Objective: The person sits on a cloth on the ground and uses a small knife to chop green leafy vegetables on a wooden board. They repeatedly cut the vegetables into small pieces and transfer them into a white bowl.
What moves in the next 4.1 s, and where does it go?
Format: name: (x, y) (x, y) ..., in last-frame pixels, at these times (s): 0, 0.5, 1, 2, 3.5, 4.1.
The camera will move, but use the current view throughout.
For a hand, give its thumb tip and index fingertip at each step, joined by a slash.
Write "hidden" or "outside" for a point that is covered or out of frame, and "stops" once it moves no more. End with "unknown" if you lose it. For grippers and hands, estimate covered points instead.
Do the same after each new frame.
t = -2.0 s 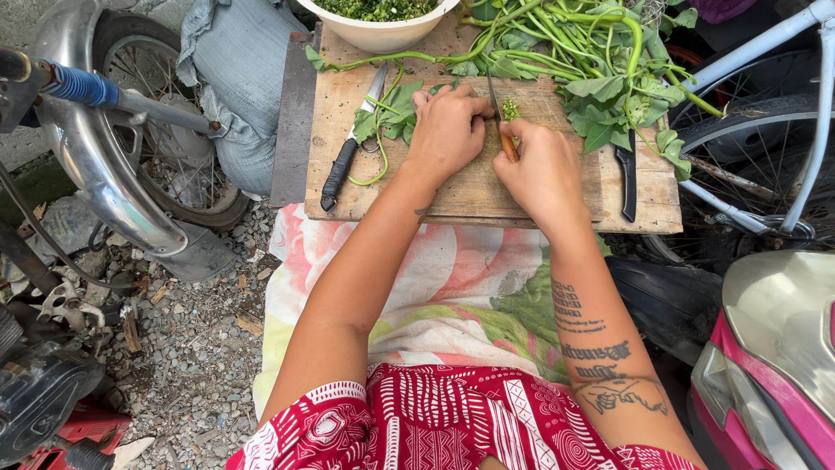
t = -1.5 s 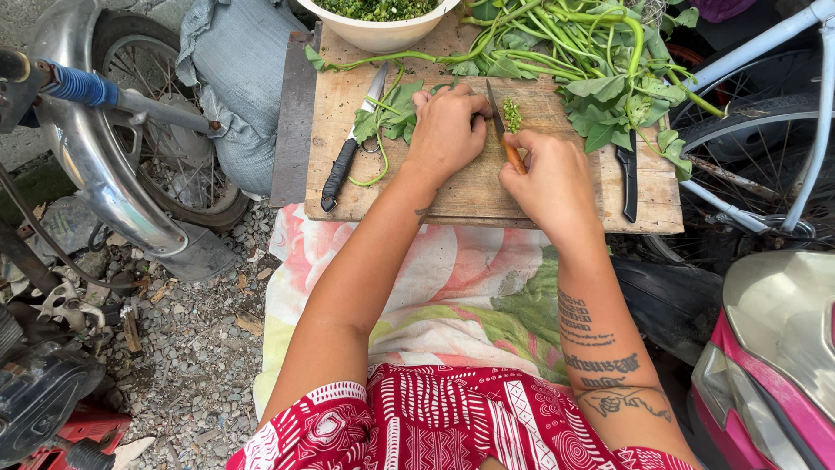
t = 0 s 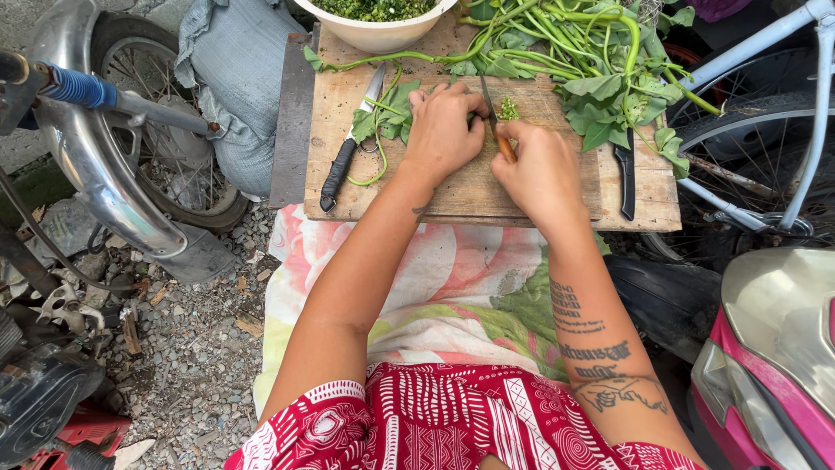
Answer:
small orange-handled knife: (496, 125) (498, 132) (496, 129) (486, 119) (553, 150) (516, 122)
left hand: (476, 123)/(481, 119) (474, 122)/(479, 117) (471, 119)/(476, 110) (472, 122)/(473, 112) (511, 156)/(489, 100) (498, 129)/(530, 82)
right hand: (500, 156)/(501, 129) (507, 167)/(507, 141) (502, 161)/(502, 136) (489, 151)/(491, 125) (561, 191)/(564, 162) (539, 151)/(536, 122)

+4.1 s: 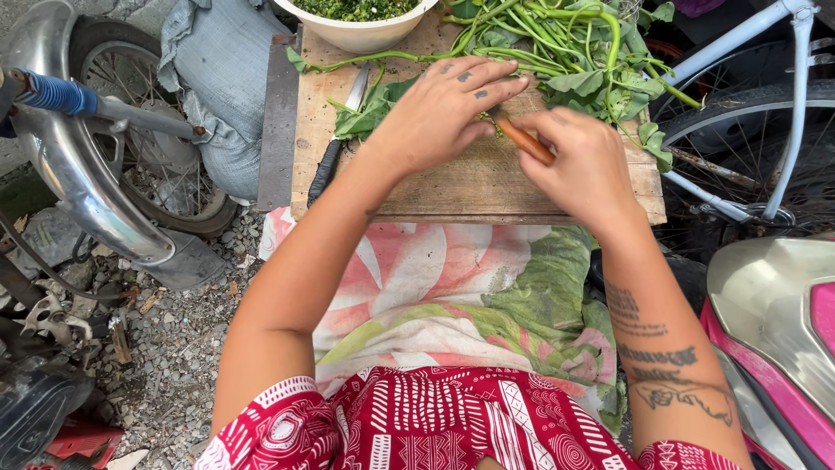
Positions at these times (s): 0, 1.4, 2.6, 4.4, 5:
small orange-handled knife: (501, 123) (541, 141) (489, 149) (514, 137) (520, 137)
left hand: (485, 130)/(514, 82) (408, 11)/(421, 4) (471, 125)/(482, 106) unknown
right hand: (525, 151)/(521, 123) (558, 168)/(561, 152) (498, 175)/(504, 157) (539, 158)/(544, 146) (543, 159)/(550, 146)

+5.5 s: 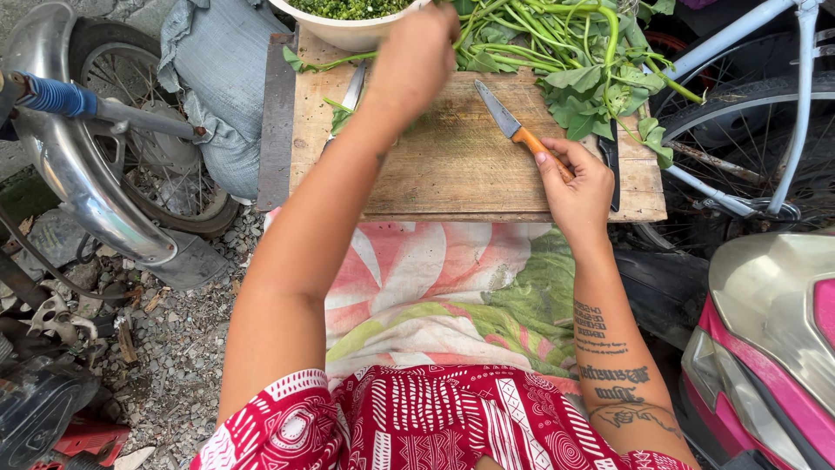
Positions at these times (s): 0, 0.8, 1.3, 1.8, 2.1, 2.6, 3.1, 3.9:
small orange-handled knife: (518, 133) (517, 133) (516, 137) (509, 133) (500, 131) (491, 120) (498, 137) (490, 134)
small bunch of green leaves: (405, 110) (414, 104) (439, 108) (463, 112) (477, 114) hidden hidden (464, 109)
left hand: (437, 42)/(444, 38) (421, 118)/(411, 107) (480, 118)/(478, 113) (479, 118)/(480, 110) (476, 116)/(474, 110) (477, 113)/(475, 108) stops
right hand: (541, 155)/(547, 141) (537, 155)/(546, 141) (533, 162)/(544, 156) (517, 161)/(522, 141) (506, 156)/(511, 139) (495, 146)/(496, 128) (505, 160)/(507, 145) (496, 157)/(497, 143)

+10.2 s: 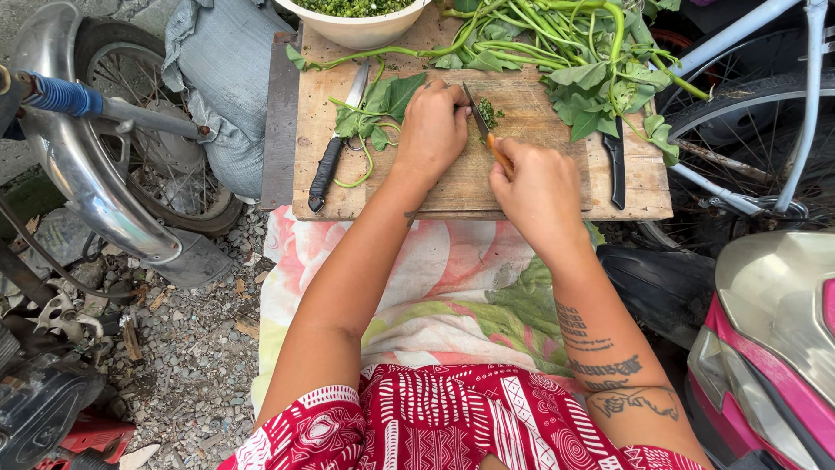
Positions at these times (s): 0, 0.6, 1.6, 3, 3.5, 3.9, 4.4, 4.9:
small orange-handled knife: (488, 137) (494, 139) (480, 119) (485, 123) (494, 143) (484, 126) (479, 130) (493, 144)
small bunch of green leaves: (480, 114) (481, 115) (481, 112) (486, 113) (488, 116) (490, 114) (484, 115) (496, 121)
right hand: (497, 162)/(498, 148) (504, 165)/(503, 148) (487, 144)/(486, 132) (493, 149)/(491, 134) (504, 164)/(503, 153) (492, 153)/(489, 141) (488, 155)/(487, 148) (504, 167)/(503, 153)

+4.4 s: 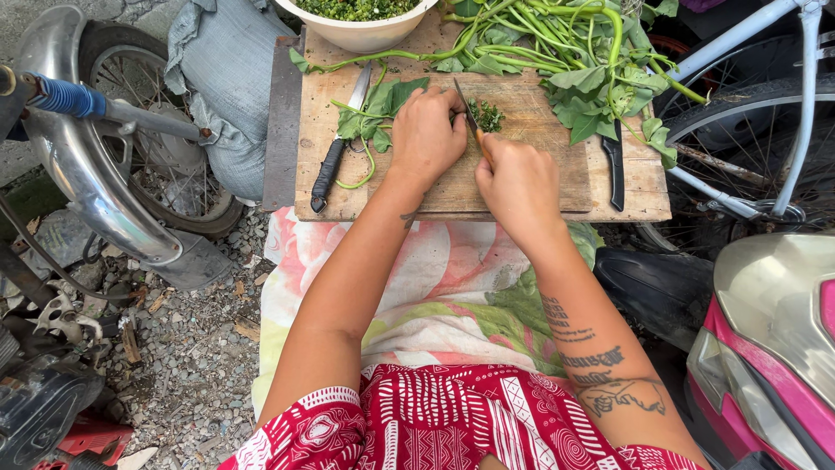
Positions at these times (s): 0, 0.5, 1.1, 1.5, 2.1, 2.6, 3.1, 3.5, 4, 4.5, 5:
small orange-handled knife: (476, 131) (490, 144) (491, 146) (471, 129) (471, 136) (517, 144) (526, 149) (527, 146) (532, 144) (532, 146) (516, 142)
left hand: (459, 118)/(456, 112) (462, 115)/(459, 110) (455, 115)/(453, 110) (452, 117)/(454, 110) (451, 115)/(450, 99) (459, 108)/(464, 94) (497, 142)/(493, 105) (475, 123)/(482, 102) (464, 129)/(464, 119) (495, 101)/(491, 94) (496, 128)/(485, 112)
right hand: (484, 155)/(484, 149) (500, 168)/(499, 154) (501, 170)/(499, 155) (480, 153)/(480, 146) (479, 159)/(478, 149) (532, 176)/(537, 154) (536, 177)/(543, 156) (538, 175)/(545, 154) (542, 173)/(549, 153) (543, 173)/(550, 153) (525, 169)/(532, 148)

